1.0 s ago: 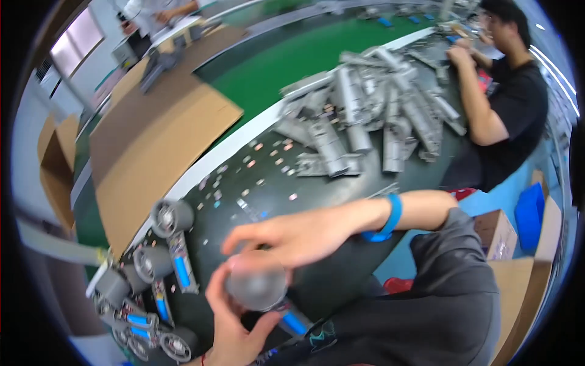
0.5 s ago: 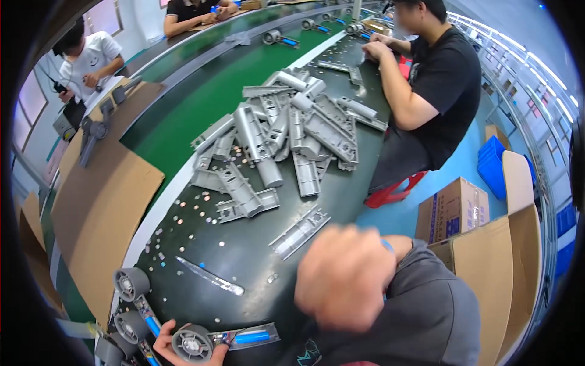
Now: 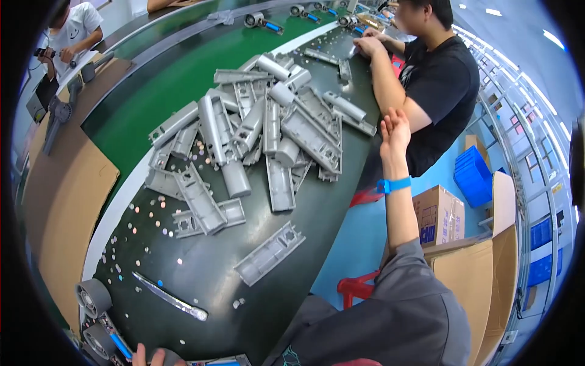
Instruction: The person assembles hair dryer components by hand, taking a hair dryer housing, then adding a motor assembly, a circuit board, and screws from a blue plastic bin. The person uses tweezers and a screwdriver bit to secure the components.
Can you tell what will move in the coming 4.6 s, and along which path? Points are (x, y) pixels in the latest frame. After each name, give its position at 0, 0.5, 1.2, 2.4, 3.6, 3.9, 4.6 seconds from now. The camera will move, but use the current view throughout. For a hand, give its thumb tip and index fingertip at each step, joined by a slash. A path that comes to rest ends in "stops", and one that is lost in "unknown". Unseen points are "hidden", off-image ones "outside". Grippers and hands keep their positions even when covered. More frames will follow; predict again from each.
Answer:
gray plastic handle cover: (270, 253) (270, 253) (224, 276) (200, 260) stops
left hand: outside/(174, 360) outside/(191, 355) outside/(188, 355) outside/(191, 354) (208, 361)/(199, 348) (210, 362)/(200, 349) outside/(209, 361)
right hand: (394, 114)/(397, 108) (170, 108)/(170, 83) (267, 281)/(221, 282) (212, 356)/(202, 349) (208, 325)/(198, 331) (216, 332)/(199, 340) (236, 343)/(214, 343)

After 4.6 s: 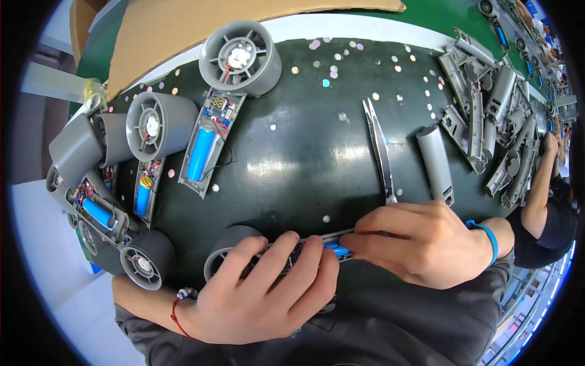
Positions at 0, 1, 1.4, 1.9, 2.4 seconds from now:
left hand: (301, 268)/(318, 258) (305, 264)/(319, 254) (295, 260)/(313, 246) (294, 260)/(316, 251) (303, 256)/(307, 255)
right hand: (366, 259)/(351, 243) (367, 250)/(344, 240) (358, 261)/(354, 254) (357, 259)/(365, 248) (364, 247)/(361, 227)

